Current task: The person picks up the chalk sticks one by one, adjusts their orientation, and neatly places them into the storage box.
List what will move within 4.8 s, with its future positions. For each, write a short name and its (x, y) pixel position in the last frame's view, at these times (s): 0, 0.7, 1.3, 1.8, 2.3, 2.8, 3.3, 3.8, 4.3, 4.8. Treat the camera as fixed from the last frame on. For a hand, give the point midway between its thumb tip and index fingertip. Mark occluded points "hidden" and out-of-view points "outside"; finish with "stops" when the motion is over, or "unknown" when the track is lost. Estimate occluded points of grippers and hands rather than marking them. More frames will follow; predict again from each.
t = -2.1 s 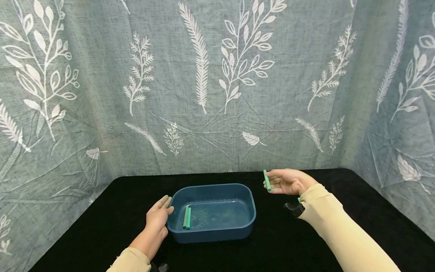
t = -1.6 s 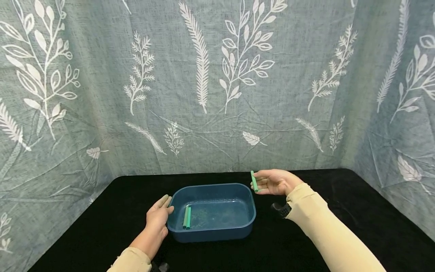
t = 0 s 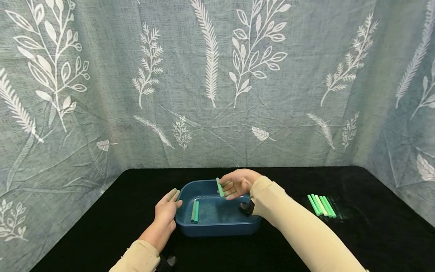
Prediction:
pale green chalk stick: (220, 187) (209, 203) (202, 208) (199, 210) stops
right hand: (210, 182) (200, 196) (194, 201) (195, 200) (207, 183) (229, 178) (246, 182) (256, 184) (271, 187) (284, 186)

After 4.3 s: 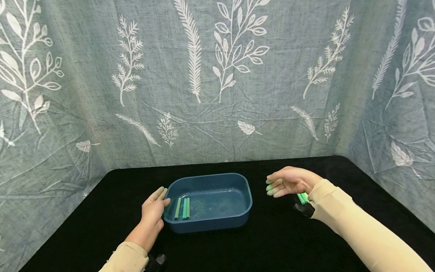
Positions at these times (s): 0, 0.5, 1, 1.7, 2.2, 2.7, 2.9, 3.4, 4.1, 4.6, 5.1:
bright green chalk stick: (313, 196) (313, 196) (313, 196) (313, 196) (313, 196) (315, 195) (315, 194) (312, 183) (287, 171) (271, 171) (249, 173)
right hand: (257, 180) (269, 179) (287, 179) unknown

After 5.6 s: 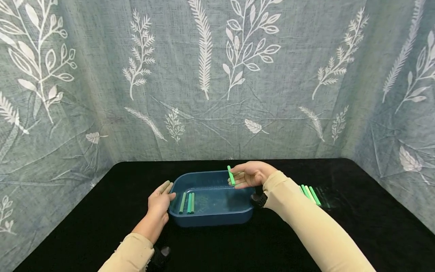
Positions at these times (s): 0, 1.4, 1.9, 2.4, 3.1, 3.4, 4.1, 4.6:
bright green chalk stick: (231, 175) (202, 199) (197, 203) stops
right hand: (220, 172) (194, 194) (192, 194) (208, 175) (239, 171) (255, 175) (283, 179) (298, 182)

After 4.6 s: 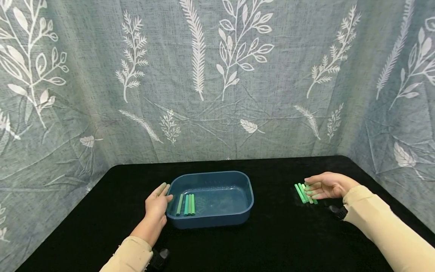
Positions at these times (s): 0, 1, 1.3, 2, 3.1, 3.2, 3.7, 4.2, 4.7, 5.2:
bright green chalk stick: (313, 198) (313, 198) (312, 194) (314, 191) (288, 178) (284, 177) (262, 173) (237, 171) (216, 176) (205, 188)
right hand: (294, 181) (299, 189) (300, 190) (303, 187) (276, 176) (272, 175) (251, 170) (227, 169) (208, 173) (196, 184)

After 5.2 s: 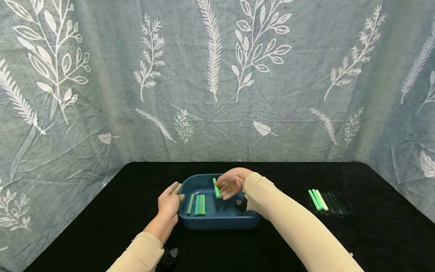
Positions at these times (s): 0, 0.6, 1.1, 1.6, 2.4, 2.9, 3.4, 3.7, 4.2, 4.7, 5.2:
bright green chalk stick: (216, 188) (210, 201) stops
right hand: (207, 185) (201, 197) (201, 196) (215, 178) (260, 179) (276, 179) (297, 180) (303, 183) (310, 191) (312, 193) (311, 195)

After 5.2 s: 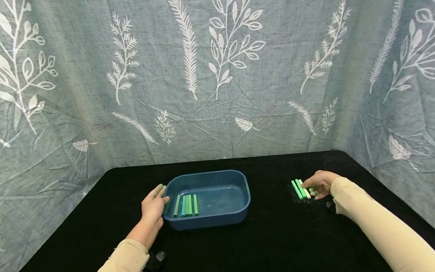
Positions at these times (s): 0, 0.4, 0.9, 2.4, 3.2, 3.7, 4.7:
yellow-green chalk stick: (305, 189) (306, 186) (295, 182) (242, 174) (219, 175) (209, 179) (199, 204)
right hand: (293, 186) (294, 184) (283, 180) (232, 172) (211, 174) (201, 178) (193, 196)

